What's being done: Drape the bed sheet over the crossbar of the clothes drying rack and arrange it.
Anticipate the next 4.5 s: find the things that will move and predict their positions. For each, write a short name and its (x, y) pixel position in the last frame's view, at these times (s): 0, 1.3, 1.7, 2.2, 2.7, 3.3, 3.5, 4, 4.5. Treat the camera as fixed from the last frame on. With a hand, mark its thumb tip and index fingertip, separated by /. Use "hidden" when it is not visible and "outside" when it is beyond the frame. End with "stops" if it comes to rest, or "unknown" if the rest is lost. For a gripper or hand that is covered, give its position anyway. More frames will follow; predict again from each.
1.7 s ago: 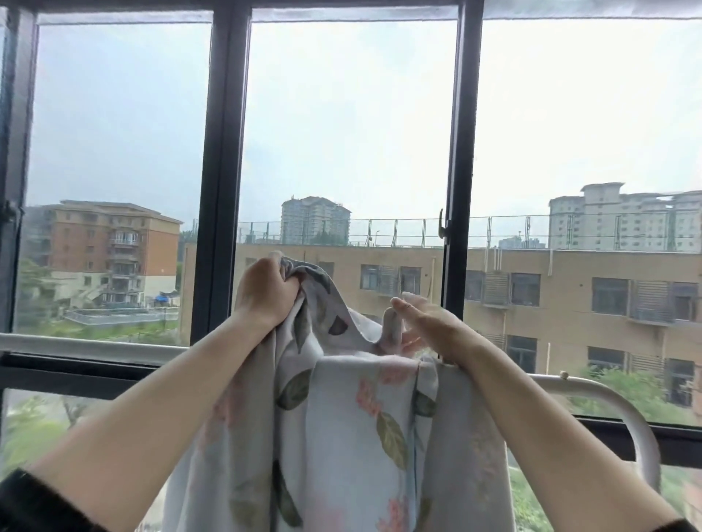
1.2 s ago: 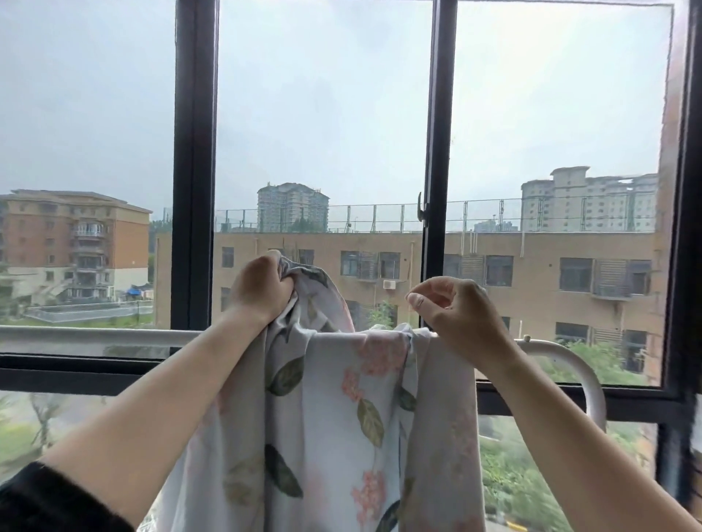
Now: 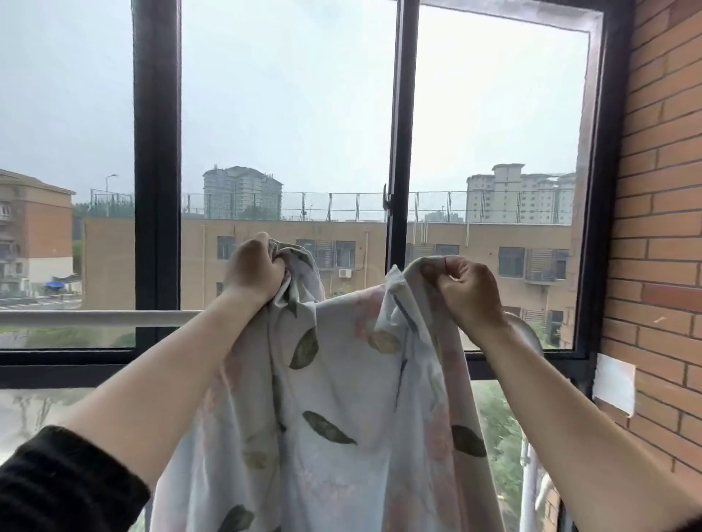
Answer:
floral bed sheet: (335, 406) (334, 411) (323, 438) (316, 456) (345, 431) (350, 389) (349, 393) (351, 391) (345, 391)
left hand: (273, 256)/(269, 257) (367, 311)/(328, 309) (370, 314)/(320, 315) (367, 321)/(312, 313) (363, 294)/(308, 310) (391, 304)/(337, 307) (378, 299)/(339, 313) (380, 328)/(340, 298) (362, 315)/(335, 313)
right hand: (428, 269)/(418, 266) (413, 291)/(420, 288) (402, 423)/(415, 416) (385, 481)/(402, 501) (431, 327)/(430, 339) (384, 279)/(392, 290) (384, 274)/(382, 286) stops

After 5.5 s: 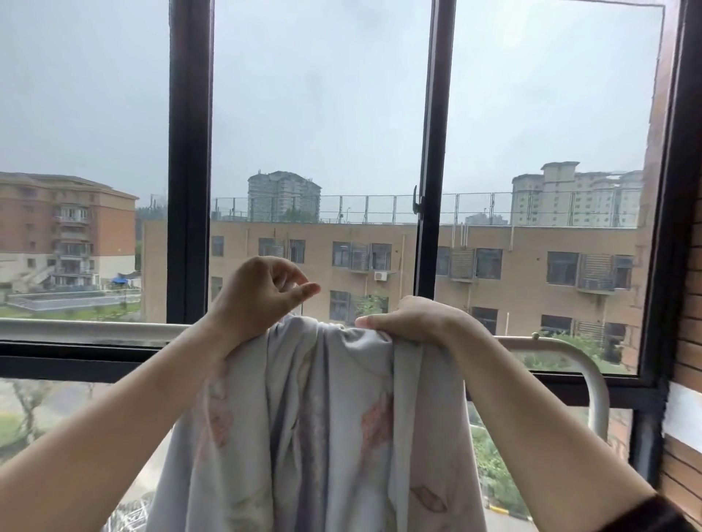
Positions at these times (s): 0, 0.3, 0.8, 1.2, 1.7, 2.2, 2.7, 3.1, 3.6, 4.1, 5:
floral bed sheet: (324, 428) (309, 422) (290, 455) (309, 474) (312, 480) (310, 496) (278, 495) (273, 459) (297, 435) (284, 430) (301, 460)
left hand: (320, 286)/(308, 287) (273, 255)/(280, 237) (216, 382)/(171, 380) (220, 422)/(213, 423) (226, 531)/outside outside (151, 412)/(151, 372) (171, 261)/(166, 262) (220, 281)/(227, 290) (227, 280)/(222, 294) (209, 501)/(183, 458)
right hand: (357, 322)/(389, 343) (322, 325)/(336, 352) (324, 327)/(337, 348) (325, 330)/(339, 351) (325, 331)/(339, 351) (332, 329)/(342, 348) (334, 327)/(349, 349) (350, 317)/(360, 337) (364, 322)/(353, 341) (264, 312)/(304, 356) (271, 311)/(303, 326)

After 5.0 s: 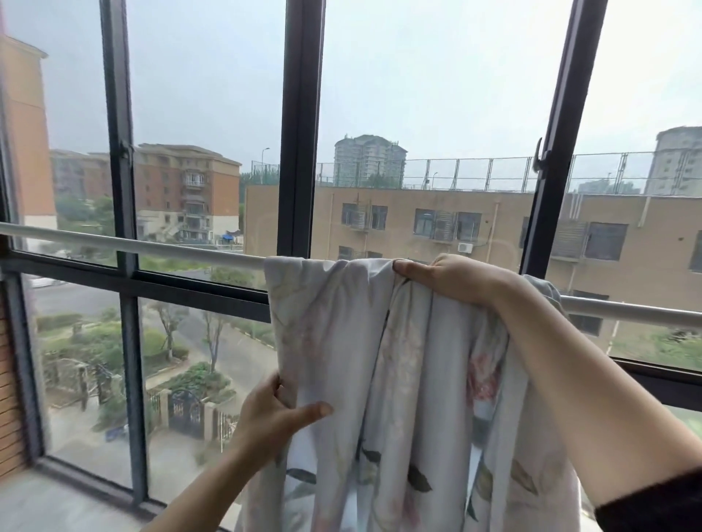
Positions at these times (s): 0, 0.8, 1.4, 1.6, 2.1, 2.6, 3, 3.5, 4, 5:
floral bed sheet: (417, 400) (426, 409) (366, 393) (350, 373) (338, 363) (330, 363) (344, 378) (327, 382) (319, 395) (300, 400)
left hand: (341, 415)/(313, 379) (373, 454)/(365, 440) (237, 231)/(238, 264) (250, 173)/(239, 193) (268, 245)/(245, 251) (264, 237)/(252, 248) (273, 240)/(246, 247) (197, 288)/(182, 270) (232, 402)/(220, 397) (184, 394)/(191, 390)
right hand: (393, 259)/(416, 280) (402, 261)/(426, 272) (404, 257)/(426, 289) (415, 247)/(431, 286) (404, 266)/(420, 294) (339, 248)/(357, 248) (281, 268)/(276, 258) (286, 266)/(276, 249) (286, 268)/(279, 248) (288, 268)/(282, 248)

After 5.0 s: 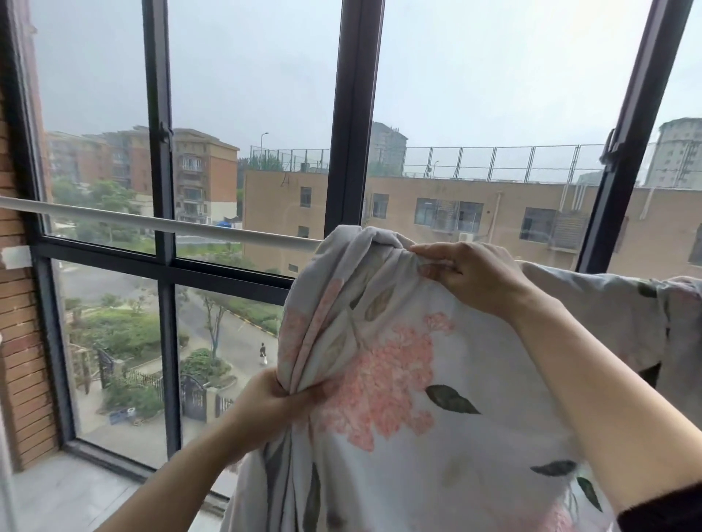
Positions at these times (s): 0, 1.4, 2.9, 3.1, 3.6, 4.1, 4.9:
floral bed sheet: (455, 395) (410, 360) (386, 378) (380, 371) (382, 357) (415, 352) (432, 357)
left hand: (338, 388)/(333, 384) (310, 223)/(308, 235) (281, 334)/(281, 342) (254, 309)/(262, 319) (285, 228)/(294, 232) (318, 229)/(325, 230) (342, 217)/(321, 233)
right hand: (419, 263)/(407, 242) (359, 223)/(356, 202) (343, 251)/(329, 236) (346, 250)/(331, 237) (377, 251)/(370, 248) (409, 251)/(403, 252) (449, 252)/(436, 252)

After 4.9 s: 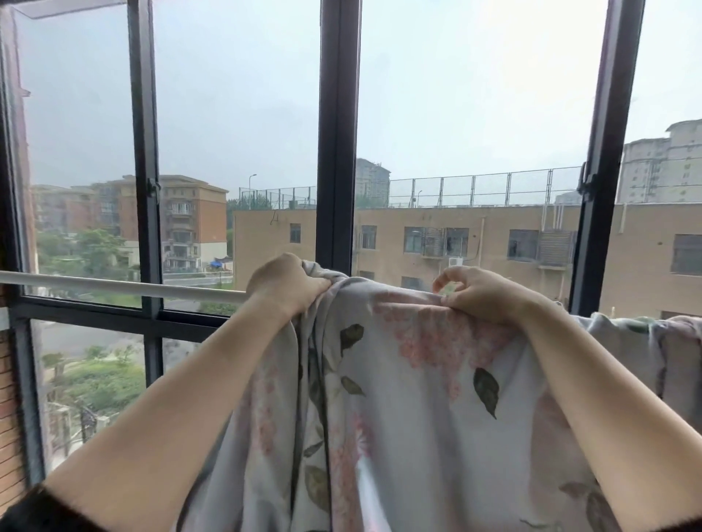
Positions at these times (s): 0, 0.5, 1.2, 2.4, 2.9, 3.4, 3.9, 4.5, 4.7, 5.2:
floral bed sheet: (439, 417) (427, 433) (416, 444) (366, 416) (383, 415) (368, 415) (385, 417) (399, 421) (377, 417) (381, 403)
left hand: (333, 271)/(312, 290) (332, 280)/(314, 295) (316, 429)/(307, 413) (266, 245)/(256, 242) (265, 279)/(256, 279) (288, 280)/(260, 279) (279, 363)/(248, 331) (277, 424)/(254, 444) (250, 357)/(240, 365) (292, 257)/(270, 262)
right hand: (445, 300)/(431, 299) (358, 306)/(354, 293) (358, 305)/(350, 292) (373, 307)/(368, 299) (361, 297)/(378, 306) (304, 301)/(294, 285) (324, 304)/(312, 291) (318, 303)/(306, 294) (320, 302)/(309, 289) (372, 294)/(368, 297)

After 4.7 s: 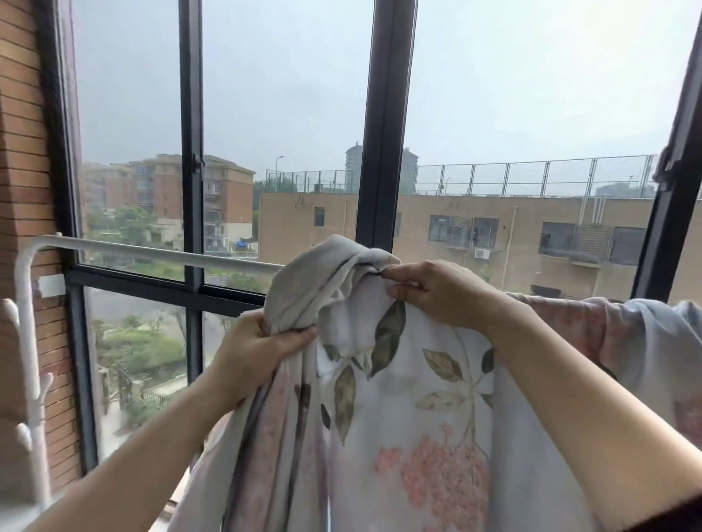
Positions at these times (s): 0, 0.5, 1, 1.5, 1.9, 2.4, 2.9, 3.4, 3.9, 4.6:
floral bed sheet: (450, 406) (447, 392) (446, 401) (435, 399) (440, 410) (391, 395) (402, 389) (380, 389) (367, 400) (400, 400)
left hand: (319, 335)/(308, 342) (357, 237)/(330, 240) (341, 258)/(311, 262) (329, 284)/(294, 261) (334, 380)/(298, 350) (267, 273)/(266, 276) (294, 253)/(273, 255) (288, 253)/(272, 255) (235, 330)/(208, 307) (299, 357)/(283, 350)
right hand: (387, 284)/(374, 270) (443, 278)/(435, 282) (398, 276)/(395, 268) (372, 284)/(361, 264) (368, 284)/(360, 264) (369, 284)/(361, 268) (399, 269)/(402, 282) (315, 278)/(316, 262) (317, 275)/(315, 262) (325, 275)/(321, 262)

